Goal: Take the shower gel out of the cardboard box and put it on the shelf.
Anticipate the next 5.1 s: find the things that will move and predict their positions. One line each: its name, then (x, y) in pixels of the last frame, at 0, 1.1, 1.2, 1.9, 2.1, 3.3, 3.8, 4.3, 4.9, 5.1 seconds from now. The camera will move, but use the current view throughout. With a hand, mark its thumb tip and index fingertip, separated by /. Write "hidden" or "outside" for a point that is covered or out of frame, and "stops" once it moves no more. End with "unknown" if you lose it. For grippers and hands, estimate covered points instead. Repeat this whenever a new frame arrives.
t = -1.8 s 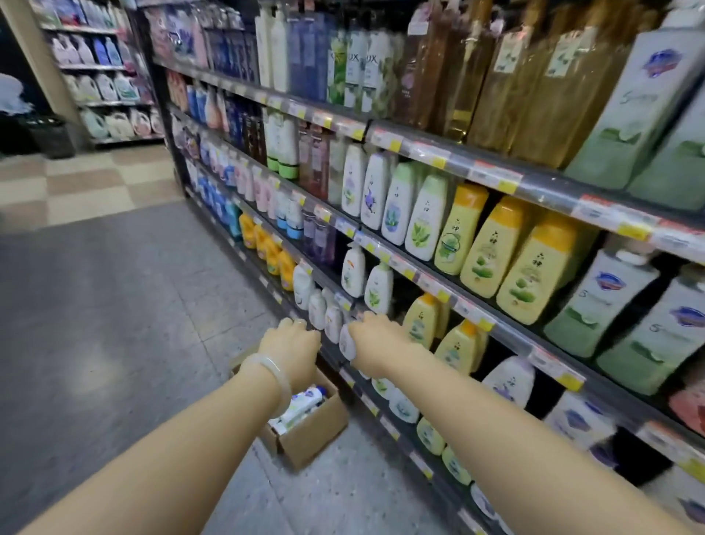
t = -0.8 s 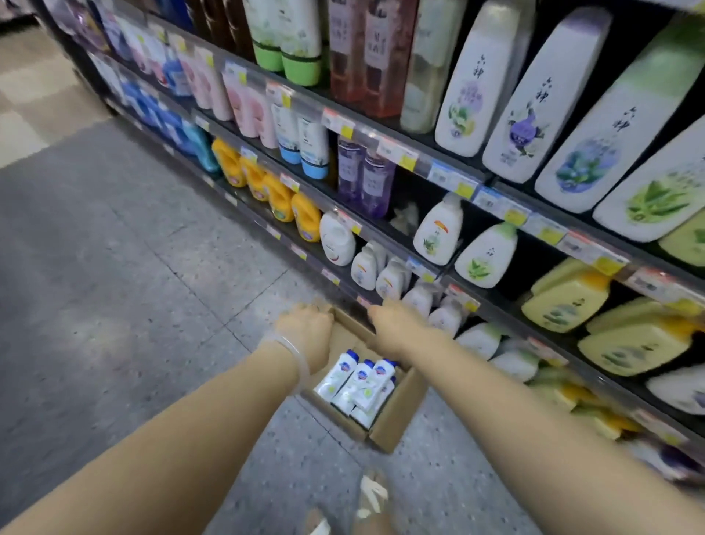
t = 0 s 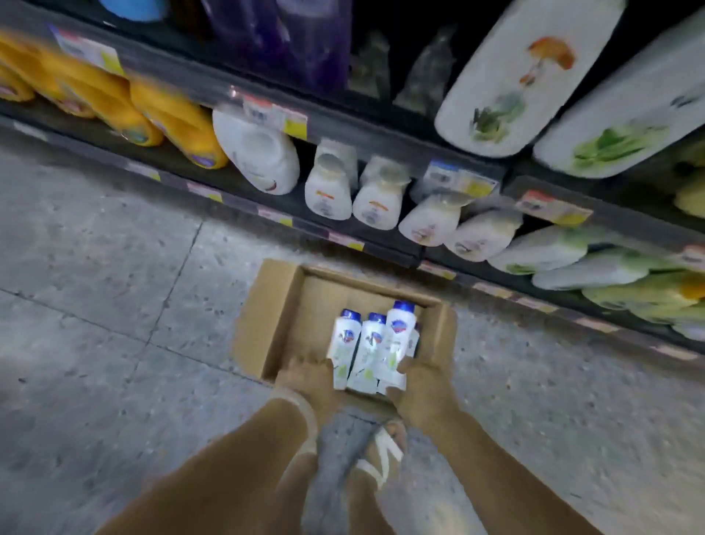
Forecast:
white Safeguard lime shower gel bottle: (344, 347) (345, 334) (352, 323) (627, 305) hidden hidden hidden hidden hidden hidden
white Safeguard lime shower gel bottle: (395, 342) (400, 346) (404, 339) outside hidden hidden hidden hidden hidden hidden
left hand: (329, 386)/(325, 368) (357, 351)/(335, 332) (364, 341)/(341, 320) (635, 367)/(583, 273) unknown
right hand: (387, 385)/(396, 367) (378, 359)/(411, 347) (380, 353)/(415, 342) (667, 402)/outside unknown

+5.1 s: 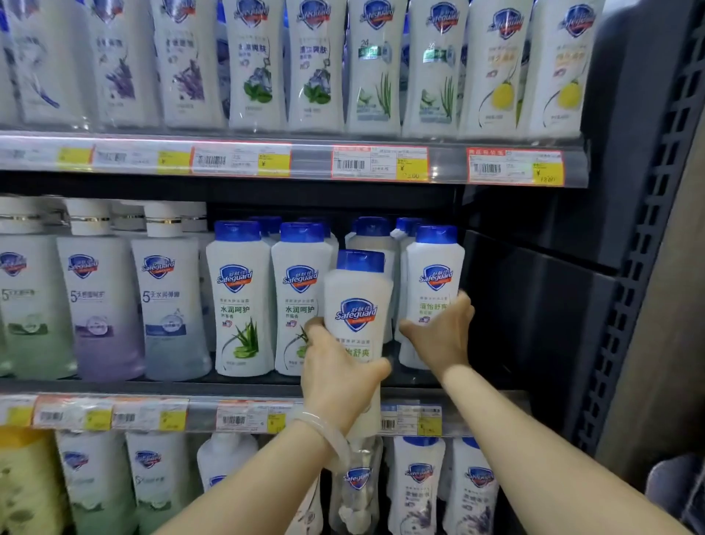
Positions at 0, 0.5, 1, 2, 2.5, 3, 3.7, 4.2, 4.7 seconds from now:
white Safeguard lime shower gel bottle: (357, 340) (361, 315) (390, 278) (370, 286) (372, 286) (375, 288) (372, 299) hidden hidden
left hand: (385, 359)/(336, 328) (392, 330)/(344, 302) (413, 297)/(371, 269) (388, 328)/(354, 316) (392, 330)/(355, 317) (391, 355)/(358, 329) (320, 416)/(316, 376) outside unknown
right hand: (398, 322)/(444, 288) (394, 322)/(446, 287) (400, 341)/(444, 301) (393, 335)/(439, 300) (390, 334)/(441, 297) (418, 345)/(448, 303) (342, 392)/(341, 353) outside outside

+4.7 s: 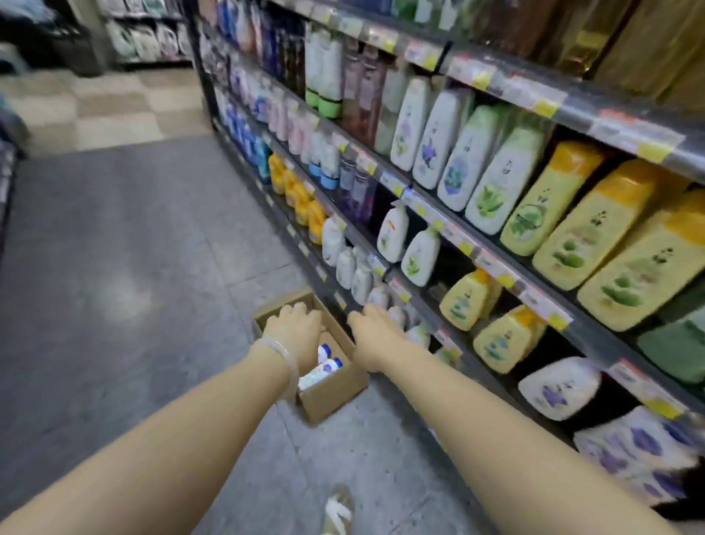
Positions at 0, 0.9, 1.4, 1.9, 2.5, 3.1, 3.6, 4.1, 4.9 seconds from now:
white Safeguard lime shower gel bottle: hidden (307, 355) (307, 355) (306, 363) (311, 322) (344, 239) (402, 204) (582, 313) hidden
white Safeguard lime shower gel bottle: (319, 374) (319, 374) (319, 374) (319, 376) (324, 343) (355, 268) (420, 238) (646, 459) hidden
left hand: (311, 342)/(309, 321) (288, 257)/(297, 257) (290, 338)/(298, 335) (304, 374)/(297, 360) (308, 334)/(305, 319) (339, 256)/(337, 238) (391, 226)/(394, 204) (562, 360)/(557, 300) unknown
right hand: (356, 346)/(357, 326) (317, 282)/(325, 283) (312, 350)/(330, 350) (311, 373)/(333, 380) (310, 337)/(329, 346) (339, 263)/(365, 273) (401, 233)/(439, 251) (579, 408)/outside unknown

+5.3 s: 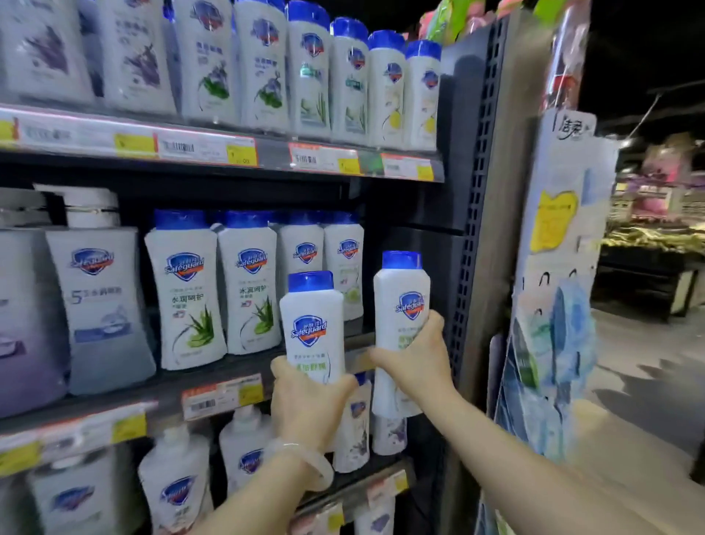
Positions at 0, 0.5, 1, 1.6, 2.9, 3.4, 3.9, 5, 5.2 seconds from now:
white Safeguard lime shower gel bottle: (314, 355) (303, 336) (294, 310) (315, 261) (312, 278) (313, 278) (320, 276) stops
white Safeguard lime shower gel bottle: (401, 331) (370, 266) (359, 272) (356, 273) (359, 273) (357, 274) (365, 271) stops
left hand: (350, 374)/(301, 364) (334, 352)/(289, 345) (324, 328)/(282, 319) (341, 273)/(308, 269) (337, 302)/(292, 289) (341, 307)/(296, 293) (228, 331)/(171, 315) (219, 341)/(158, 326) (153, 345)/(75, 335)
right hand: (370, 351)/(409, 319) (347, 283)/(379, 254) (336, 290)/(367, 262) (336, 314)/(367, 281) (336, 313)/(368, 285) (338, 316)/(369, 284) (254, 332)/(276, 282) (233, 331)/(288, 293) (227, 345)/(262, 298)

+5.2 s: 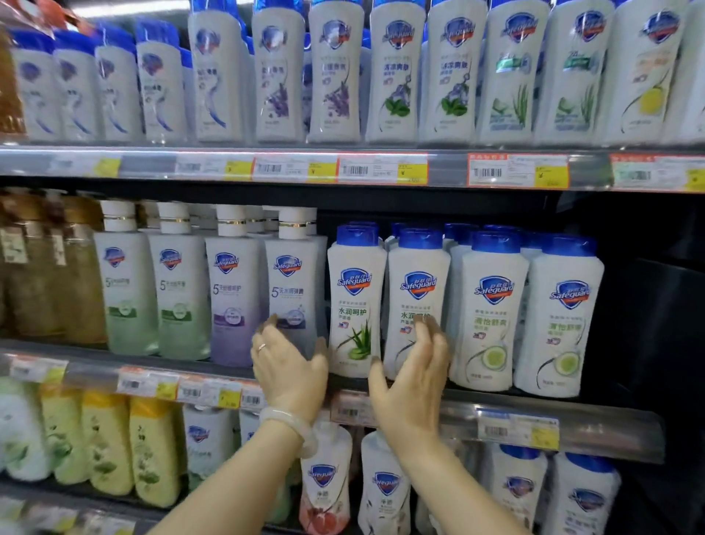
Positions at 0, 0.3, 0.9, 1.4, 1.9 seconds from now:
left hand: (318, 342)/(272, 320) (317, 338)/(267, 321) (375, 342)/(321, 312) (394, 356)/(353, 319) (498, 391)/(473, 336)
right hand: (375, 361)/(415, 322) (373, 366)/(398, 327) (447, 366)/(488, 336) (520, 352)/(590, 340) (513, 370)/(574, 338)

